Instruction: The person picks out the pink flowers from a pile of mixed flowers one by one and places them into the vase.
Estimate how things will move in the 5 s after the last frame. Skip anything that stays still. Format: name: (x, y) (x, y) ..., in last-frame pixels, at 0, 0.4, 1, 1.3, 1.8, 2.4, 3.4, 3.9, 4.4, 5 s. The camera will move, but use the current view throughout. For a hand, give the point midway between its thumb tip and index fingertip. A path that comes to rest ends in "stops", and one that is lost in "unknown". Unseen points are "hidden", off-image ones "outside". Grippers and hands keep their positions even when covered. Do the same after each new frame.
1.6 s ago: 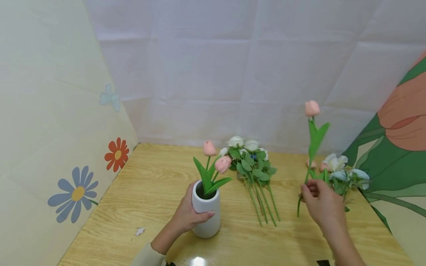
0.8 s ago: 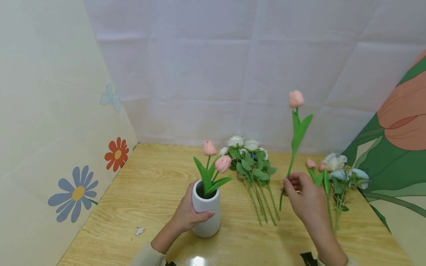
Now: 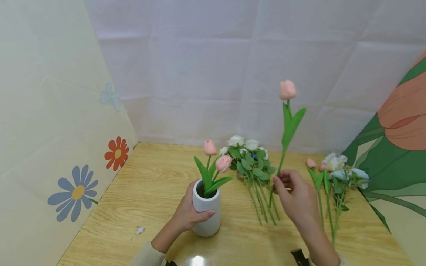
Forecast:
pink tulip with green leaves: (286, 142) (278, 139) (267, 135) (264, 132) (257, 127) (249, 124) (234, 132) (228, 140) (220, 147) (220, 152)
right hand: (284, 177) (276, 177) (261, 177) (255, 176) (246, 173) (236, 169) (225, 174) (222, 178) (219, 184) (219, 188)

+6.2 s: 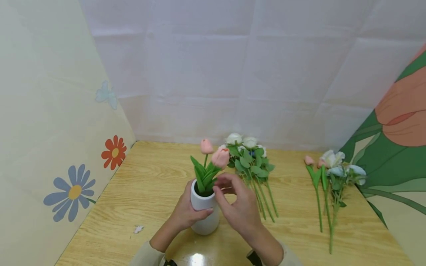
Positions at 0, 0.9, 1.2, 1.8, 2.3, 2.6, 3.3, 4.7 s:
right hand: (225, 185) (244, 179) (252, 178) (265, 177) (273, 176) (276, 176) (290, 177) (318, 180)

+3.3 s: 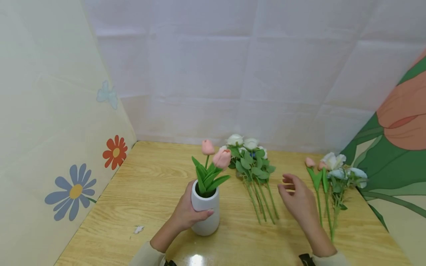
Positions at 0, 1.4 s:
right hand: (291, 179) (318, 182)

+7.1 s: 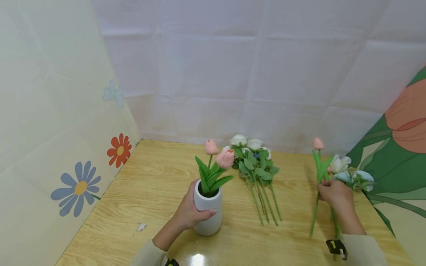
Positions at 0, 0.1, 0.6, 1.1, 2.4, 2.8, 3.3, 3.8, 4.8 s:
pink tulip with green leaves: (319, 178) (319, 177) (316, 176) (313, 173) (302, 170) (298, 169) (293, 167) (290, 164) (287, 151)
right hand: (331, 185) (330, 184) (327, 181) (322, 180) (303, 179) (298, 178) (291, 176) (287, 172) (278, 161)

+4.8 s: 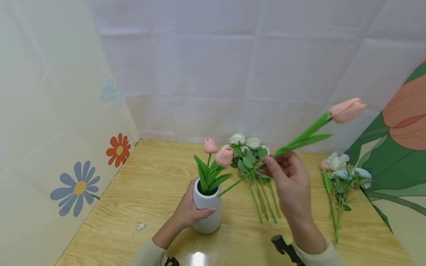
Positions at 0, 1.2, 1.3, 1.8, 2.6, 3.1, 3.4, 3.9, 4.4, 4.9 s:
pink tulip with green leaves: (285, 149) (269, 149) (265, 151) (251, 155) (230, 159) (215, 171) (196, 185) stops
right hand: (276, 159) (254, 163) (252, 164) (240, 172) (226, 181) (222, 183) (222, 183) (223, 183) (227, 183) (238, 180)

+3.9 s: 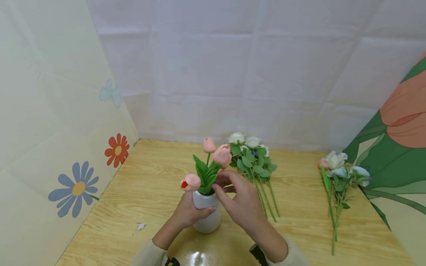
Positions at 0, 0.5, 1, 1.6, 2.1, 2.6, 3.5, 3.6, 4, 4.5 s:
right hand: (223, 182) (227, 182) (237, 179) (247, 176) (255, 176) (270, 175) (291, 177) (293, 178) (300, 178) (307, 178)

